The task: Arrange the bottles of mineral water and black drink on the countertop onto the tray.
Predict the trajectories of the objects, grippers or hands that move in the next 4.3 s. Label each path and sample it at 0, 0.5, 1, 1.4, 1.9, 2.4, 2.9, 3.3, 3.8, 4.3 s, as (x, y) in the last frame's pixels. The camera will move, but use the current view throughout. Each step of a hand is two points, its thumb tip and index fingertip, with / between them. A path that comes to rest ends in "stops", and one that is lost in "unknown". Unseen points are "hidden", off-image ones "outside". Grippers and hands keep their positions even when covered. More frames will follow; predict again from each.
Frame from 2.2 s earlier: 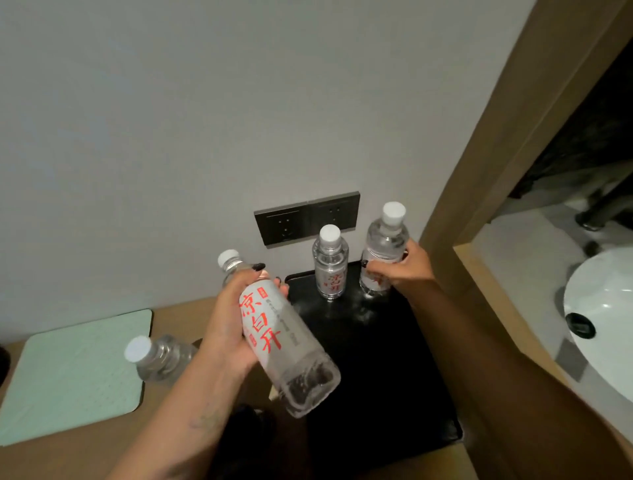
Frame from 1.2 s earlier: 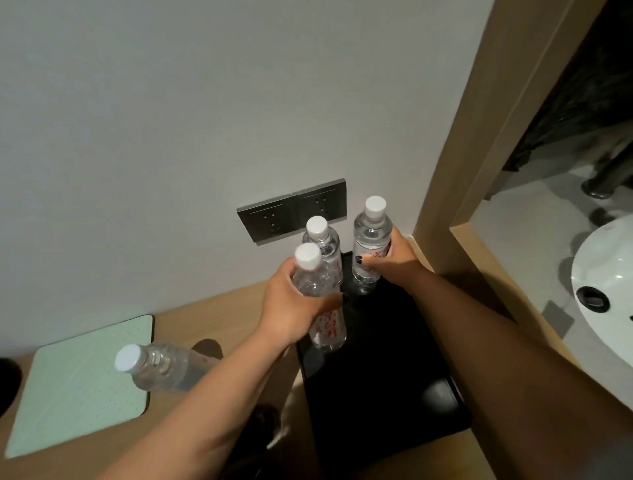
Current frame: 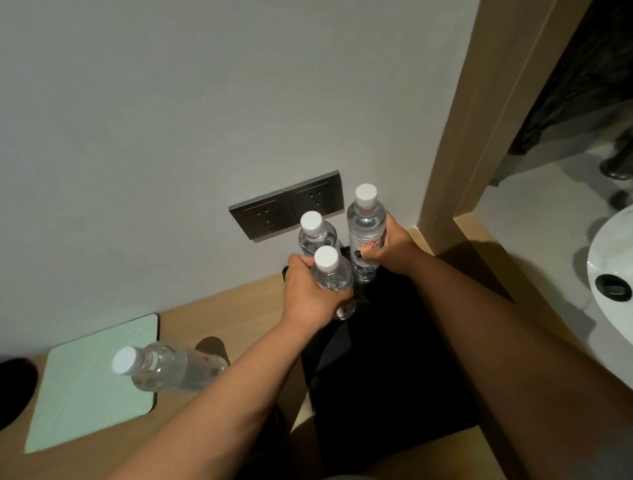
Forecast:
clear water bottle with white cap: (172, 367) (172, 367) (146, 398) (133, 398) outside outside outside outside outside (339, 465)
black drink bottle: hidden (244, 427) (244, 427) (244, 427) (244, 427) (244, 427) (251, 424) (254, 417) (186, 375) (245, 430)
left hand: (353, 289)/(316, 266) (197, 312)/(188, 290) (177, 375)/(158, 349) (167, 392)/(151, 359) outside (113, 450)/(104, 402) outside/(250, 394) (249, 442)/(237, 384) (105, 383)/(149, 338) (205, 373)/(275, 356)
right hand: (360, 254)/(364, 214) (376, 277)/(391, 242) (229, 418)/(207, 386) (141, 455)/(137, 403) outside/(75, 365) outside/(133, 421) (265, 420)/(220, 434) outside/(238, 435) (257, 478)/(309, 399) (316, 441)/(335, 395)

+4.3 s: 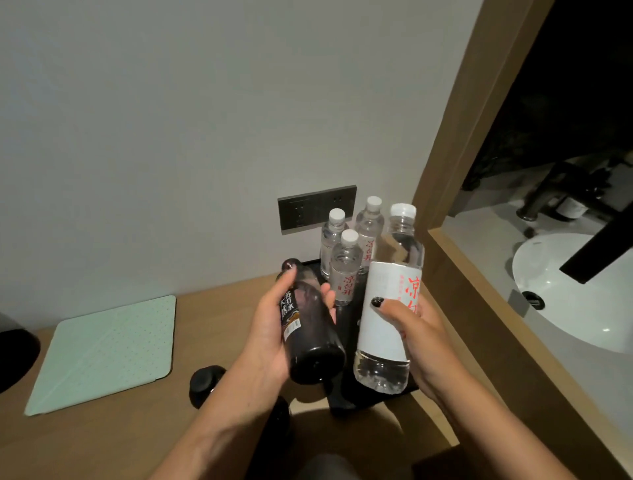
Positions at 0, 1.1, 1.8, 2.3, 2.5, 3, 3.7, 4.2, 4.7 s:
clear water bottle with white cap: (391, 301) (386, 253) stops
black drink bottle: (308, 325) (331, 310) (359, 298) stops
black drink bottle: (207, 385) (207, 385) (207, 385) (207, 385) (207, 385) (207, 385) (207, 385) (213, 391) (215, 319)
left hand: (303, 264)/(328, 280) (332, 274)/(335, 278) (380, 306)/(353, 286) (367, 314)/(348, 290) (367, 316)/(350, 288) (366, 315)/(337, 288) (239, 366)/(235, 343) (222, 359)/(219, 365) (192, 256)/(196, 267)
right hand: (369, 306)/(376, 289) (367, 272)/(379, 253) (369, 276)/(379, 254) (371, 275)/(380, 253) (370, 274)/(381, 251) (376, 295)/(392, 273) (314, 328)/(316, 302) (292, 356)/(288, 334) (210, 373)/(231, 316)

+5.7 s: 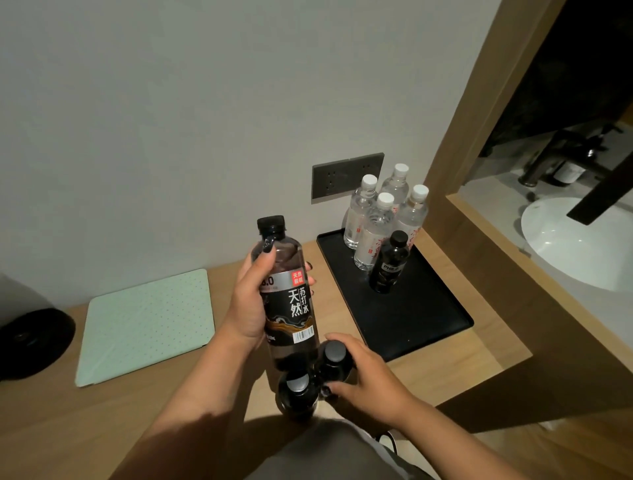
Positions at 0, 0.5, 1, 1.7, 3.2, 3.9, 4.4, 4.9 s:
black drink bottle: (286, 295) (303, 304) (366, 288) (406, 282) (424, 285) stops
black drink bottle: (334, 366) (375, 322) (439, 301) (448, 251) (425, 253) hidden hidden (425, 245)
black drink bottle: (298, 395) (298, 395) (298, 395) (298, 395) (298, 395) (298, 395) (298, 395) (312, 376)
left hand: (284, 247)/(293, 242) (304, 253)/(318, 255) (354, 238)/(381, 254) (400, 249)/(400, 258) (434, 295)/(412, 270) (415, 303)/(389, 271) (319, 346)/(315, 321) (309, 342)/(315, 344)
right hand: (326, 384)/(324, 333) (395, 301)/(382, 289) (468, 265)/(433, 264) (441, 245)/(447, 238) (430, 259)/(428, 237) (408, 232)/(395, 215) (395, 233)/(388, 220) (355, 316)/(341, 297)

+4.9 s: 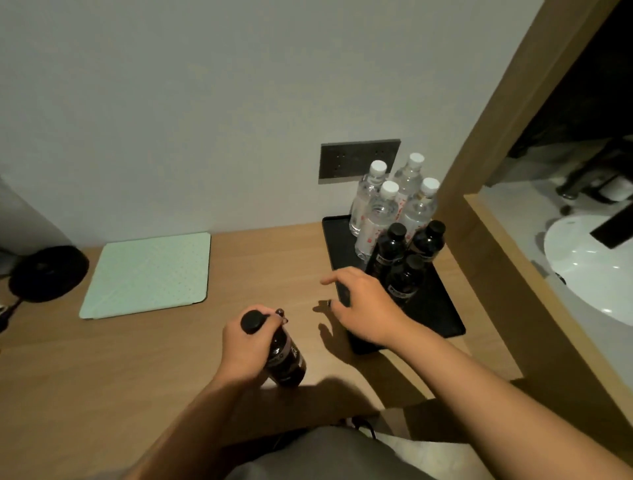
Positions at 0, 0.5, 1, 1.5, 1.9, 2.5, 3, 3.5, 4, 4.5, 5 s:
black drink bottle: (276, 348) (394, 284) (461, 253) (481, 258) (481, 265) (457, 283) (452, 299) (439, 283) (432, 282) stops
left hand: (281, 316)/(284, 319) (402, 224)/(409, 232) (440, 213)/(438, 216) (420, 272)/(413, 253) (419, 271)/(407, 250) (499, 289)/(480, 244) (485, 304)/(451, 238) (419, 274)/(417, 246) (415, 266)/(411, 243) (408, 233)/(402, 212) (390, 239)/(392, 216)
right hand: (328, 299)/(319, 278) (372, 338)/(379, 302) (458, 300)/(447, 279) (481, 297)/(474, 283) (487, 303)/(481, 284) (494, 302)/(482, 269) (466, 275)/(449, 252) (455, 265)/(446, 247) (447, 263)/(441, 244) (451, 223)/(451, 202) (432, 224)/(425, 212)

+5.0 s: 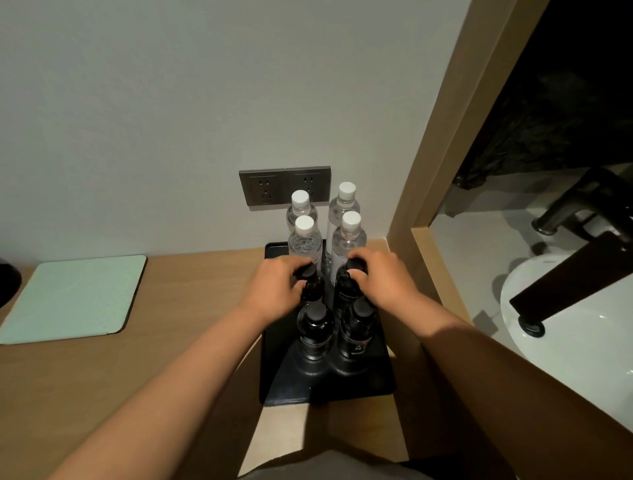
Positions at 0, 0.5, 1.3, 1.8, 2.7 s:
left hand: (303, 283)/(310, 255) (311, 276)/(312, 253) (306, 235)/(313, 213) (299, 210)/(307, 183) (292, 193)/(294, 183)
right hand: (350, 268)/(348, 252) (347, 262)/(350, 246) (348, 223)/(342, 211) (346, 194)/(346, 174) (345, 196)/(339, 183)

